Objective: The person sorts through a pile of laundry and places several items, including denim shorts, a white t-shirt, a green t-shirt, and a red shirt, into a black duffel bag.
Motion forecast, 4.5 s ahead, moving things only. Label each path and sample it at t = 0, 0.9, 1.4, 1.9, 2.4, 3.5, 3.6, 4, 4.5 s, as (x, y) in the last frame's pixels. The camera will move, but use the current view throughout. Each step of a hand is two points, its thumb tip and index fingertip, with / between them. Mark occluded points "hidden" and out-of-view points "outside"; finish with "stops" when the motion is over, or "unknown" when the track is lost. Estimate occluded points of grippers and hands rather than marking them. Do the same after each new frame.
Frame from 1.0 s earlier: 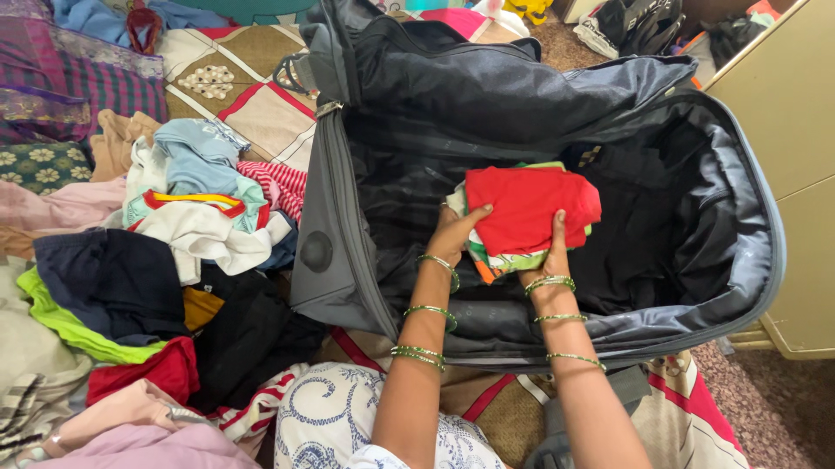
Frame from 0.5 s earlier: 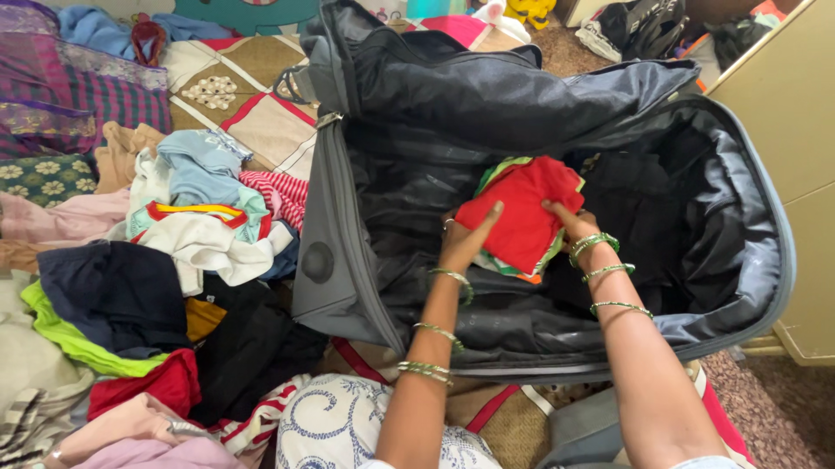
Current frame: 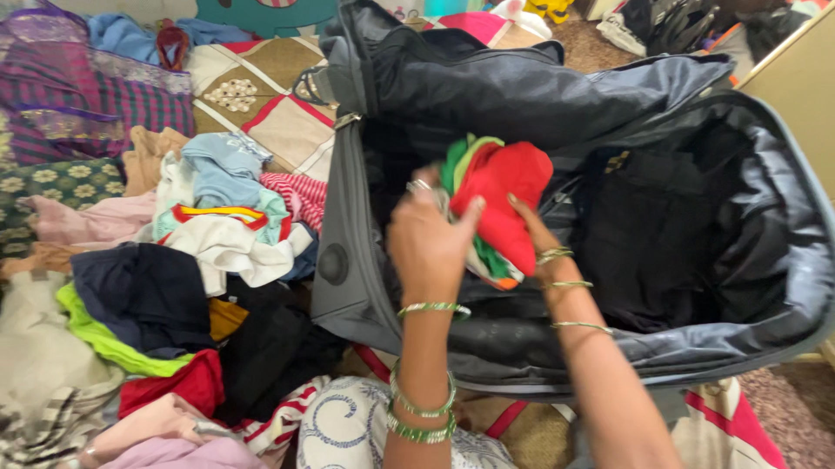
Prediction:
stack of folded clothes with red top: (496, 208) (396, 213) (398, 201) (392, 208) (385, 207) (405, 237) (404, 237) (399, 244) (399, 244)
left hand: (474, 208)/(436, 187) (358, 203)/(337, 193) (355, 209)/(335, 191) (356, 201)/(333, 185) (353, 202)/(325, 184) (450, 272)/(415, 222) (452, 275)/(419, 224) (469, 285)/(451, 256) (174, 259)/(87, 257)
right hand: (510, 201)/(502, 192) (401, 217)/(437, 165) (373, 229)/(374, 204) (396, 222)/(420, 204) (374, 239)/(374, 204) (460, 326)/(463, 286) (460, 323)/(463, 284) (462, 311)/(467, 279) (243, 330)/(236, 312)

